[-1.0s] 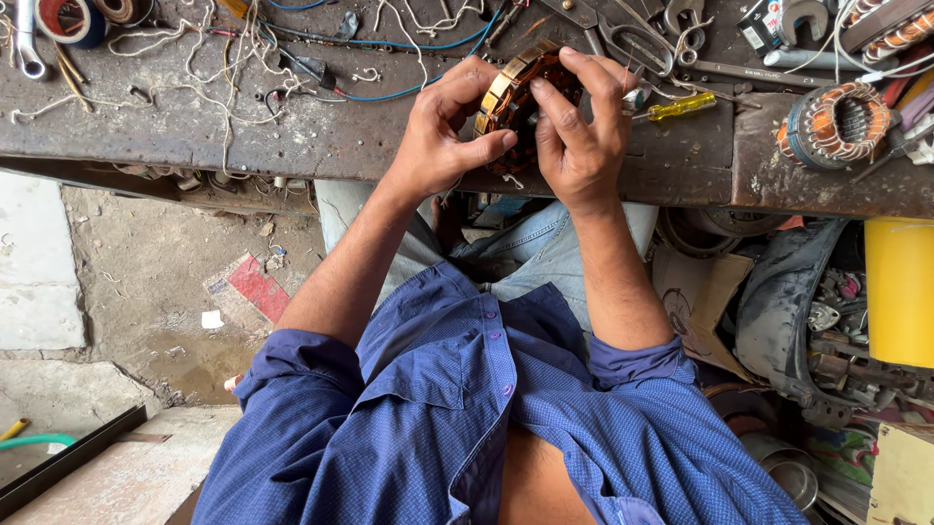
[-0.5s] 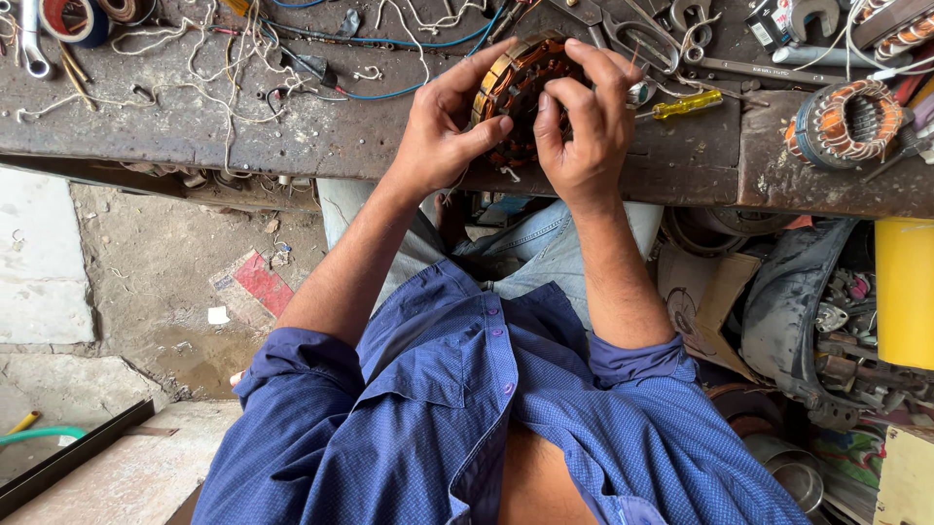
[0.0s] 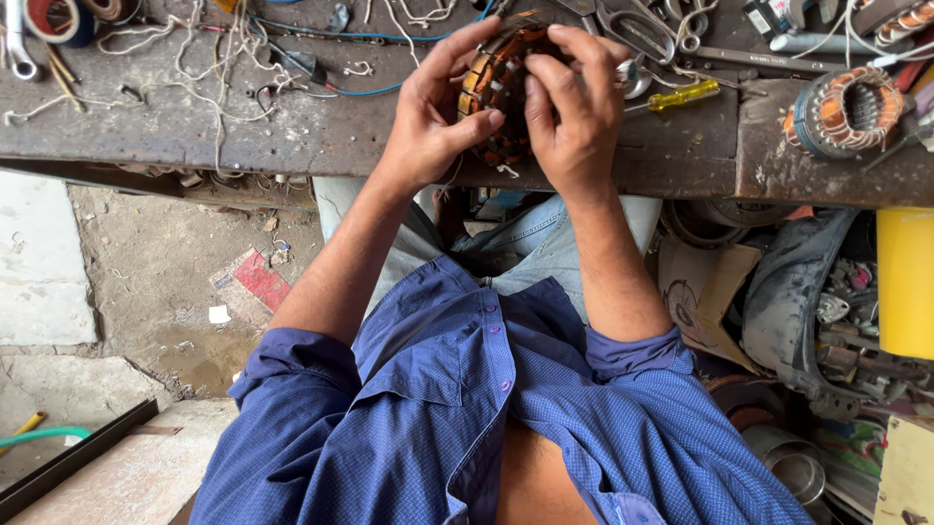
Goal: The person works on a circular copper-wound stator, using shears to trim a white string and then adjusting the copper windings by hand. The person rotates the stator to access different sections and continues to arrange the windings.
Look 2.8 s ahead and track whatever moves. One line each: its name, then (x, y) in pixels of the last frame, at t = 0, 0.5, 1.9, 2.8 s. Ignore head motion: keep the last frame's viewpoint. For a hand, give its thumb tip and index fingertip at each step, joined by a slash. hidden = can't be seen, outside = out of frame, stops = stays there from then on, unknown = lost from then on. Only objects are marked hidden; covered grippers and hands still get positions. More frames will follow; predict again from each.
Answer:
left hand: (500, 122)/(487, 22) (497, 123)/(497, 29) (478, 74)/(510, 54) (502, 96)/(513, 55)
right hand: (530, 76)/(529, 58) (530, 86)/(539, 62) (566, 78)/(563, 51) (535, 94)/(554, 69)

